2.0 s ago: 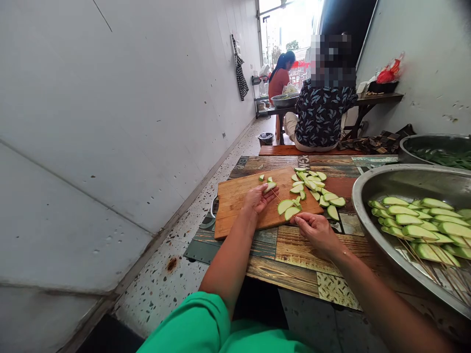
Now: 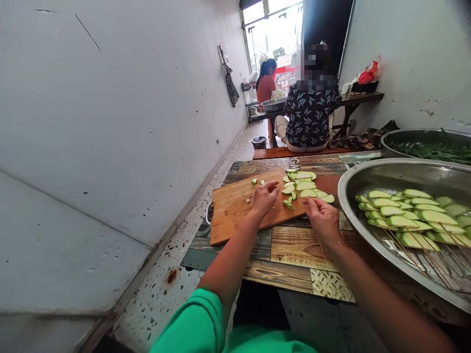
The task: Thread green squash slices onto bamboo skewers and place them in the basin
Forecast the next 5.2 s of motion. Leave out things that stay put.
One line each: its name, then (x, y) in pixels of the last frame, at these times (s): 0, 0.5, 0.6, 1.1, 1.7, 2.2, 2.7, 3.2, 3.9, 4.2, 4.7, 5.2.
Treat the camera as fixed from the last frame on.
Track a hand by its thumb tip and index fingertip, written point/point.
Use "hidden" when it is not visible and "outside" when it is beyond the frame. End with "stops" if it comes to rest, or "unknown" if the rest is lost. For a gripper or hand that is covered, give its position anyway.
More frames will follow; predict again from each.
bamboo skewer with squash slices: (307, 190) (311, 191) (311, 191) (284, 200) (282, 204) (284, 203) (292, 197) (281, 204) (278, 210) stops
small green squash slice: (304, 176) (308, 176) (309, 176) (275, 188) hidden hidden (287, 186) (274, 195) (270, 201) stops
green squash slice: hidden hidden (292, 185) (261, 186) (275, 189) (281, 192) (263, 200) (261, 188) stops
left hand: (280, 188)/(280, 182) (290, 196)/(297, 185) (291, 195)/(296, 184) (261, 184)/(264, 182) (275, 180)/(281, 186) (278, 185)/(283, 187) (267, 202)/(259, 196) (264, 187)/(263, 186) (256, 185)/(258, 183) stops
right hand: (306, 200)/(300, 204) (311, 198)/(304, 202) (311, 198)/(304, 202) (290, 211)/(287, 218) (287, 213)/(286, 222) (287, 213)/(286, 221) (296, 206)/(293, 212) (287, 214)/(286, 223) (285, 219)/(282, 226) stops

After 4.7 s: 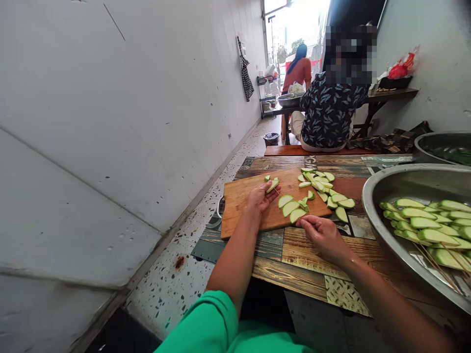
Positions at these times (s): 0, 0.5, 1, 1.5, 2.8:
green squash slice: (273, 184) (273, 185) (277, 188) (279, 186) (284, 188)
left hand: (271, 182)/(273, 180) (272, 183)/(274, 182) (277, 185)/(278, 185) (275, 179)/(280, 181) (274, 177)/(288, 179)

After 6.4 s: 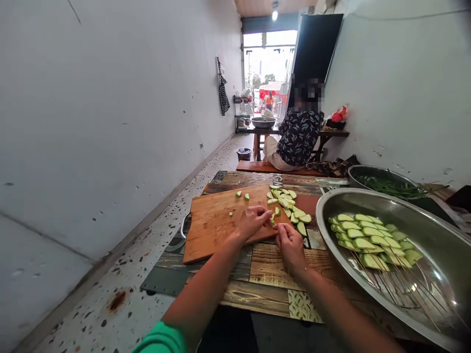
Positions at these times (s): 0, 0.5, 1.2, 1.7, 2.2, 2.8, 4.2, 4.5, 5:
thin bamboo skewer: (277, 225) (295, 226) (292, 223) (290, 226) (288, 226) (287, 226) (291, 220) stops
left hand: (273, 209)/(272, 216) (284, 207)/(292, 200) (256, 205)/(254, 204) (250, 206)/(249, 208) (248, 208)/(252, 208) (249, 213)/(255, 209) (284, 201)/(284, 190) (279, 202)/(277, 198) (265, 194)/(272, 190)
right hand: (277, 224)/(272, 230) (294, 217)/(292, 223) (290, 218)/(289, 224) (288, 219)/(286, 224) (287, 219)/(285, 225) (285, 221)/(283, 226) (292, 219)/(287, 225) (291, 220)/(286, 226) (289, 220)/(283, 227)

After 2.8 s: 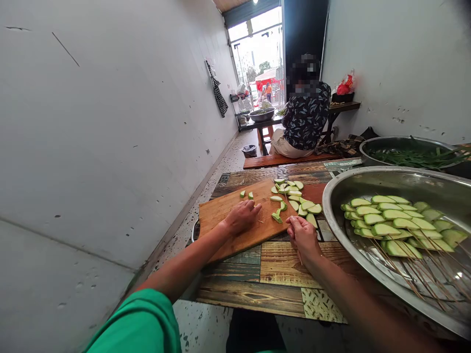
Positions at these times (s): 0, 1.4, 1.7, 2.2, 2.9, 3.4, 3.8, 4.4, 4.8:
thin bamboo skewer: (291, 222) (295, 215) (294, 216) (292, 217) (291, 203) (290, 208) (293, 203) stops
left hand: (254, 213)/(260, 207) (290, 194)/(290, 183) (285, 196)/(283, 192) (268, 191)/(276, 185) (287, 190)/(292, 186) (267, 191)/(271, 193) (291, 198)/(310, 186) (289, 200)/(299, 192) (282, 187)/(288, 180)

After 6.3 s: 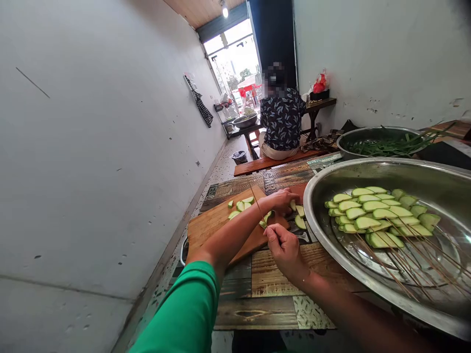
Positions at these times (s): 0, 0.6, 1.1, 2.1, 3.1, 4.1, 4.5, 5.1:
thin bamboo skewer: (261, 213) (261, 217) (259, 218) (257, 218) (267, 217) (245, 243) stops
half-moon green squash slice: hidden hidden hidden hidden (253, 202) (225, 217) stops
left hand: (289, 211)/(299, 203) (229, 217)/(237, 212) (275, 221)/(286, 209) (248, 214)/(244, 208) (261, 199)/(262, 197) (221, 216)/(222, 214) stops
right hand: (269, 229)/(265, 238) (267, 232)/(264, 240) (268, 235)/(263, 240) (267, 236)/(262, 244) (269, 231)/(265, 226) (248, 252)/(250, 250) stops

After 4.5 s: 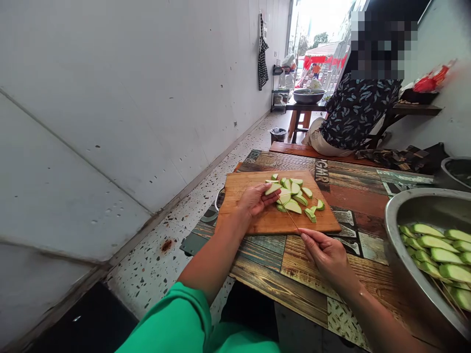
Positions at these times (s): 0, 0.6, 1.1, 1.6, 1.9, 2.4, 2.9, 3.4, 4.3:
half-moon green squash slice: (273, 188) (273, 189) (273, 188) (273, 189) (273, 189) (274, 190) (277, 191) (278, 190) (282, 194)
left hand: (271, 185)/(271, 184) (271, 186)/(271, 184) (271, 186)/(270, 184) (271, 186)/(271, 184) (270, 185)/(270, 184) (273, 186)/(273, 186) (275, 186)/(275, 187) (276, 185)/(276, 186) (281, 189)/(279, 190)

